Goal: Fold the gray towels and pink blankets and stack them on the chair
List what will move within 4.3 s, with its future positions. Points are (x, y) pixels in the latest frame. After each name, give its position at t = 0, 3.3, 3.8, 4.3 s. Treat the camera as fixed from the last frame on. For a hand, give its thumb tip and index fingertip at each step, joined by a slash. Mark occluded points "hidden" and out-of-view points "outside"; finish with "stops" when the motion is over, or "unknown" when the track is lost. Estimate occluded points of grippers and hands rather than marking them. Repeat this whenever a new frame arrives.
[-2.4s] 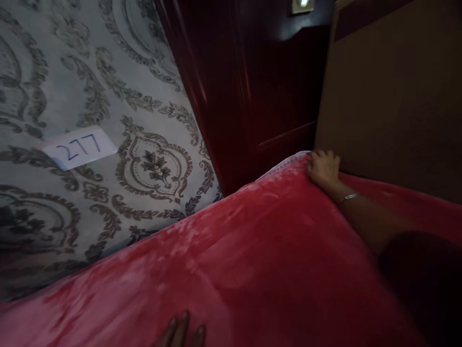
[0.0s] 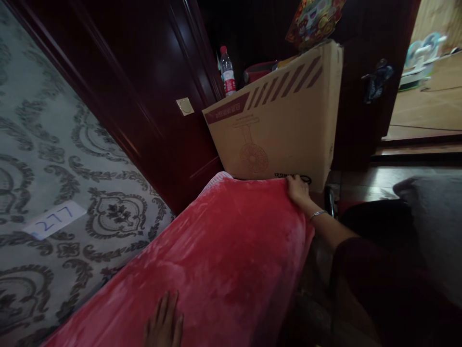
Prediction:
pink fleece blanket: (206, 270) (211, 294) (208, 304) (203, 300)

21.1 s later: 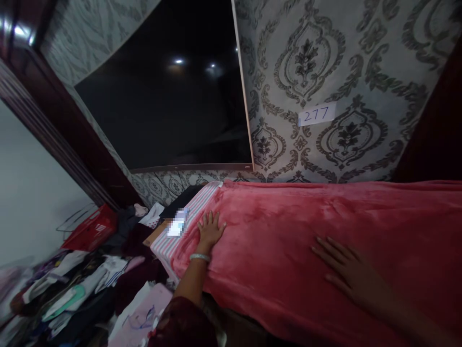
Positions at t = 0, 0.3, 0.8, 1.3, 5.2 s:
pink fleece blanket: (332, 251) (332, 251) (332, 251) (332, 251) (377, 257)
left hand: (224, 223)/(218, 213) (224, 206)/(222, 203) unknown
right hand: (324, 272)/(311, 247) (325, 275)/(311, 249) (320, 267)/(309, 239) (319, 263)/(309, 235) unknown

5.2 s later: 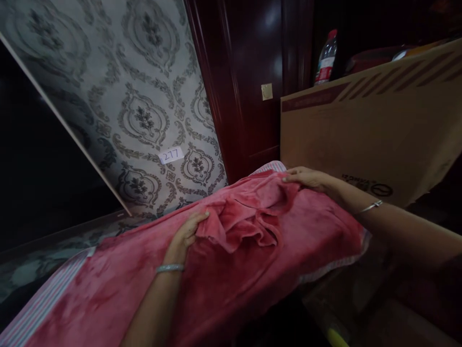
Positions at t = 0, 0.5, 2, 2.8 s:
pink fleece blanket: (213, 255) (213, 254) (202, 248) (214, 243)
left hand: (212, 216)/(212, 215) (239, 224)/(236, 229) (248, 261)/(247, 247) (316, 263)/(318, 260)

